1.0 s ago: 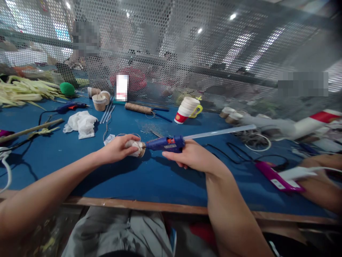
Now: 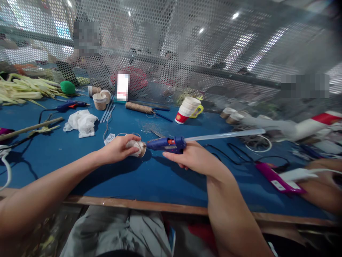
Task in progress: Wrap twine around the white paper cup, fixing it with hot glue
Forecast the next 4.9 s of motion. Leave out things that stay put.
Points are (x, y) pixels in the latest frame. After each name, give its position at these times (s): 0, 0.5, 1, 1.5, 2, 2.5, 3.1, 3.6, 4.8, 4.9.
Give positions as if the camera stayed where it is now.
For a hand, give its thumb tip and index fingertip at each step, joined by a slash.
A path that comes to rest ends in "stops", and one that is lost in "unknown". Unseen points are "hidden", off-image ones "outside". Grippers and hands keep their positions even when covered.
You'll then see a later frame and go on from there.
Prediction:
blue hot glue gun: (169, 145) (169, 147) (169, 145) (168, 143) (167, 140) (169, 144) (168, 141) (169, 146) (168, 131) (172, 124)
right hand: (162, 153)/(177, 163) (162, 155)/(178, 164) (162, 154)/(178, 164) (163, 152)/(176, 160) (161, 148)/(174, 157) (163, 153)/(178, 162) (161, 149)/(175, 160) (163, 155)/(177, 164) (162, 139)/(170, 143) (165, 131)/(169, 133)

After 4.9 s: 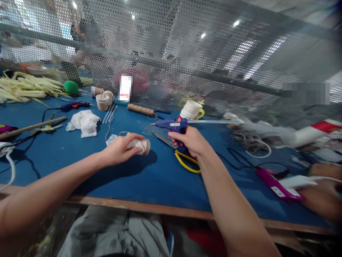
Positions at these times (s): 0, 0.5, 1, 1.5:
white paper cup: (139, 146) (143, 148) (145, 156) (144, 154)
blue hot glue gun: (174, 126) (163, 131) (162, 130) hidden
strand of twine: (125, 132) (127, 136) (136, 139) (149, 127)
left hand: (140, 148)/(143, 139) (143, 158)/(152, 146) (144, 165)/(153, 155) (146, 157)/(151, 142)
right hand: (167, 133)/(171, 136) (162, 129)/(166, 134) (141, 144)/(144, 146) (155, 131)/(159, 135)

